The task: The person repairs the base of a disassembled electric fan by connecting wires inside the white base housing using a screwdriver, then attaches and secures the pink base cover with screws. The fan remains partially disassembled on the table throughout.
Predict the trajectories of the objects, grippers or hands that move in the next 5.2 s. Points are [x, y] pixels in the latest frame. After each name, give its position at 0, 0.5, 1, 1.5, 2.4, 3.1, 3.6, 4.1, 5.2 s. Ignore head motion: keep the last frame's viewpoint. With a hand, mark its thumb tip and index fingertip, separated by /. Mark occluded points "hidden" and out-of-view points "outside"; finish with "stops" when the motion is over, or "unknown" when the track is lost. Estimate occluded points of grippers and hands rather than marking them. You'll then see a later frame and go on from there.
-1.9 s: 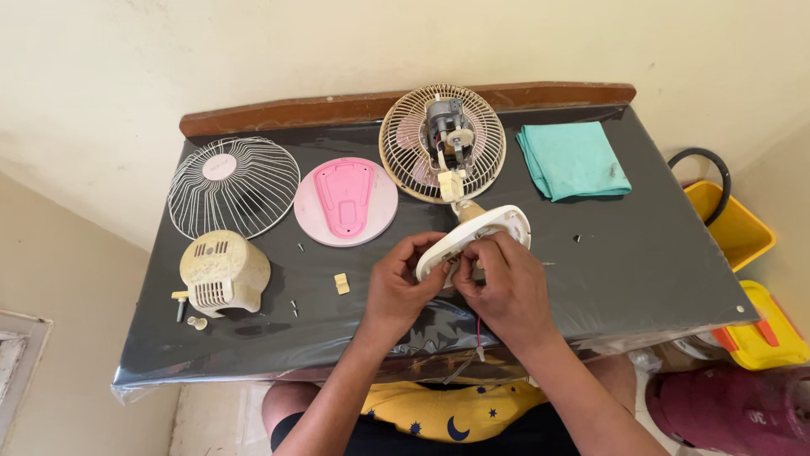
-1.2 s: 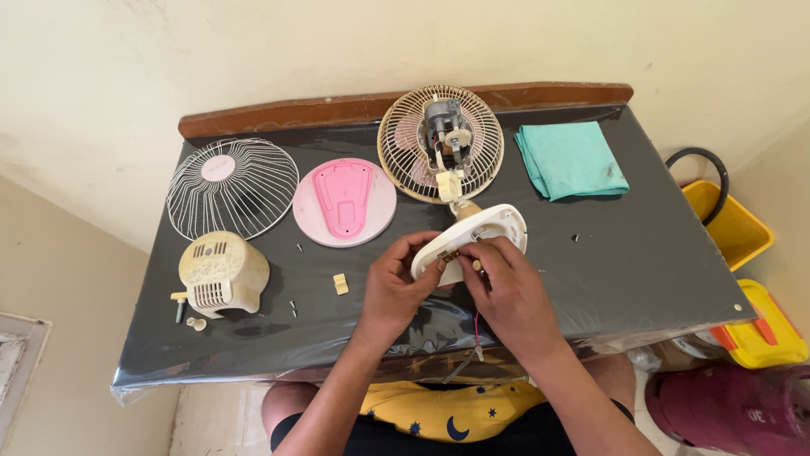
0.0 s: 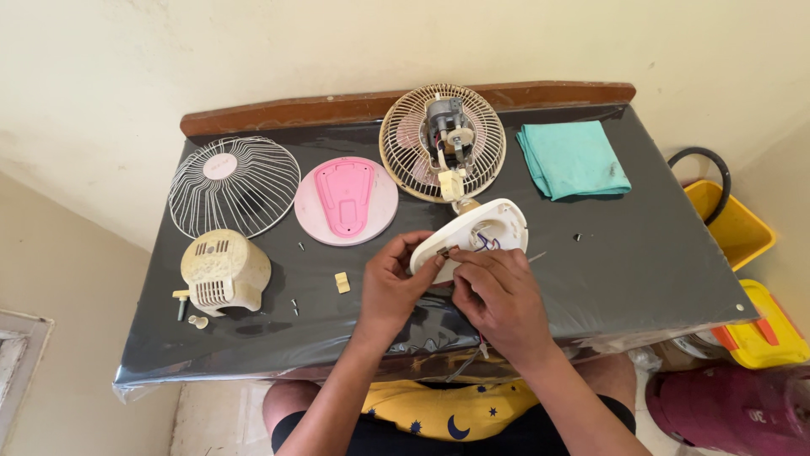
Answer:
blue-handled screwdriver: [521, 263] [486, 287] hidden hidden hidden hidden hidden [574, 271] [493, 271]
left hand: [439, 257]/[436, 235] [435, 265]/[436, 244] [430, 258]/[428, 255] [431, 259]/[427, 256] [431, 259]/[436, 247] [432, 257]/[435, 250] [427, 251]/[431, 248] stops
right hand: [458, 278]/[462, 268] [457, 274]/[465, 263] [444, 266]/[449, 254] [439, 261]/[444, 251] [445, 256]/[448, 242] [450, 253]/[451, 239] [443, 266]/[444, 241] [577, 284]/[572, 258] [509, 285]/[508, 270]

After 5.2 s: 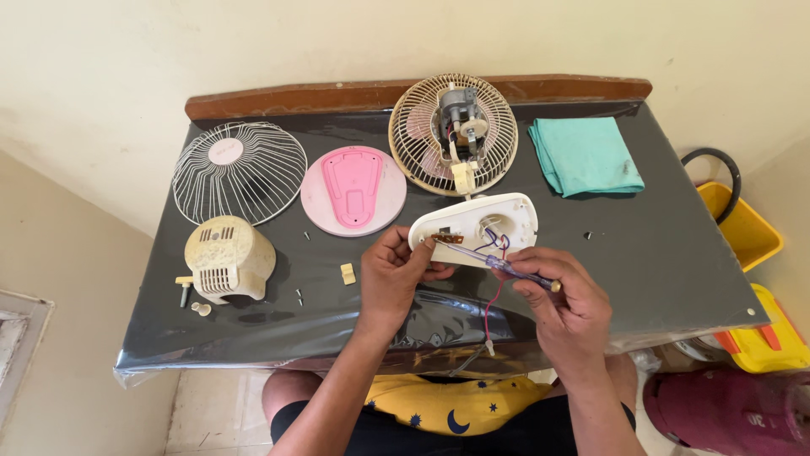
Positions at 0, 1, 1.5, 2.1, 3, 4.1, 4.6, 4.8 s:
blue-handled screwdriver: [501, 265] [502, 265] [502, 265] [491, 262] hidden [482, 255] stops
right hand: [517, 280]/[517, 265] [520, 279]/[520, 265] [518, 279]/[517, 263] [488, 277]/[507, 257] [453, 278]/[462, 261] [501, 277]/[507, 268] [496, 282]/[505, 272] [496, 284]/[504, 273]

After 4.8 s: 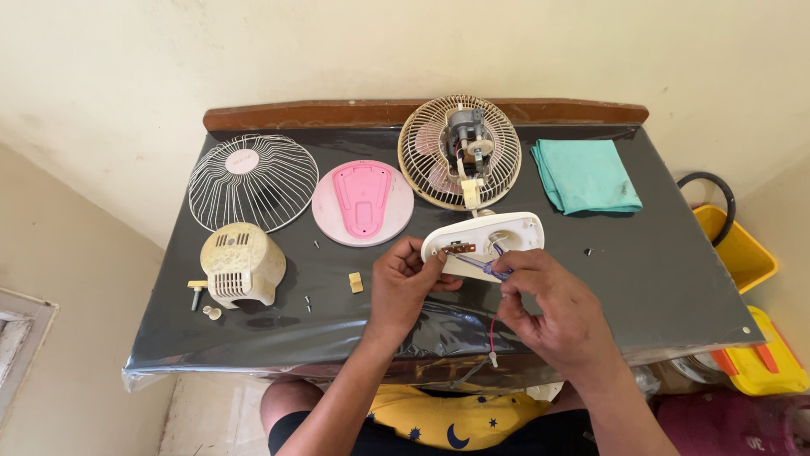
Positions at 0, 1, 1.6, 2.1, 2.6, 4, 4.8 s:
blue-handled screwdriver: [490, 267] [486, 263] [470, 264] [467, 264] [462, 268] [481, 279] [484, 288]
right hand: [502, 293]/[511, 282] [498, 284]/[505, 262] [474, 288]/[479, 263] [469, 289]/[477, 267] [486, 302]/[474, 277] [470, 293]/[483, 274] [483, 310]/[496, 286]

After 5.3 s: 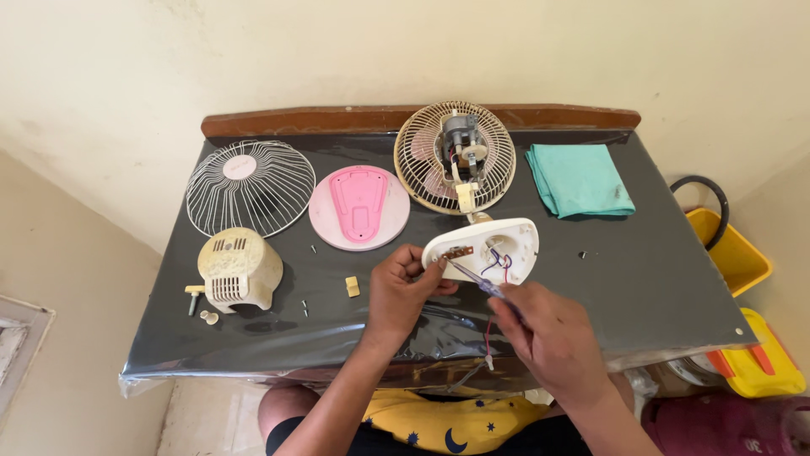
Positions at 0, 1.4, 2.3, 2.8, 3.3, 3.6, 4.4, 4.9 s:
blue-handled screwdriver: [489, 288] [491, 292] [490, 296] [488, 295] [484, 295] [486, 297] [560, 263] [543, 250]
left hand: [440, 261]/[439, 263] [443, 267]/[444, 266] [441, 268]/[442, 269] [441, 268]/[443, 268] [443, 272]/[443, 270] [446, 272]/[445, 272] [440, 264]/[444, 247] [441, 263]/[444, 240]
right hand: [490, 304]/[502, 285] [489, 301]/[508, 300] [496, 320]/[502, 301] [482, 306]/[500, 299] [492, 325]/[493, 293] [491, 317]/[495, 295] [551, 275]/[561, 256] [531, 265]/[547, 244]

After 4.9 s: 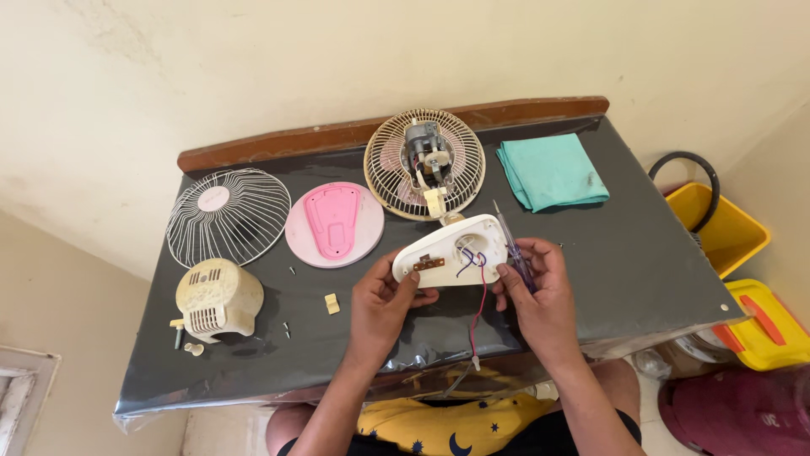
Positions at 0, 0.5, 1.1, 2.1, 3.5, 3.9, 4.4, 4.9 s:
blue-handled screwdriver: [513, 250] [509, 246] [500, 231] [501, 227] [511, 264] [515, 284] [502, 281] [508, 285]
left hand: [414, 273]/[416, 250] [423, 274]/[412, 245] [435, 280]/[416, 247] [430, 272]/[422, 245] stops
right hand: [501, 266]/[516, 243] [499, 261]/[513, 237] [492, 242]/[500, 217] [493, 240]/[501, 216] [515, 282]/[513, 254] [527, 296]/[520, 277] [523, 301]/[522, 274] [464, 378]/[476, 346]

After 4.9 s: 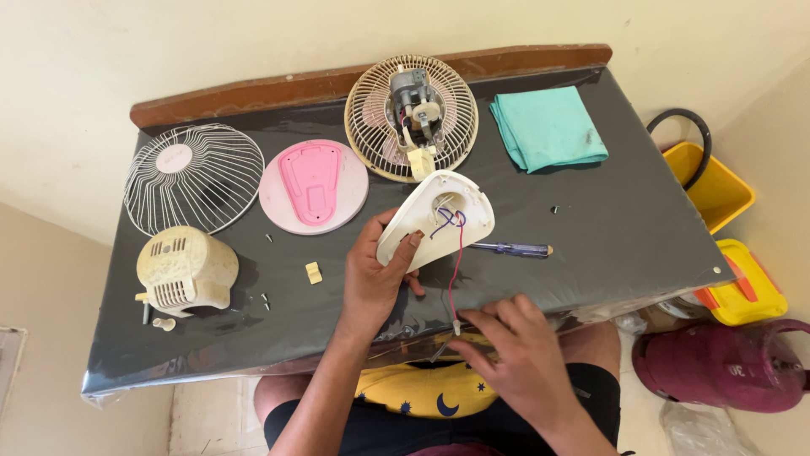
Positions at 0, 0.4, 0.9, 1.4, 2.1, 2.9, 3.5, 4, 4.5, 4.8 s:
grey power cord with red wire and white connector: [457, 328] [469, 324] [521, 246] [506, 210] [477, 206] [452, 196] [455, 189] [456, 192] [468, 192] [470, 197]
left hand: [416, 235]/[412, 217] [418, 237]/[412, 218] [421, 240]/[415, 220] [415, 235]/[413, 216] [412, 236]/[406, 217] [416, 240]/[394, 205] [418, 242]/[421, 178] [419, 241]/[442, 200] [416, 244]/[440, 202] [412, 247]/[440, 207]
right hand: [455, 348]/[467, 315] [463, 331]/[467, 316] [511, 262]/[493, 237] [531, 226]/[510, 206] [503, 206]/[493, 189] [462, 200]/[476, 175] [459, 197]/[461, 177] [457, 196]/[457, 159] [486, 198]/[472, 174] [497, 195]/[492, 185]

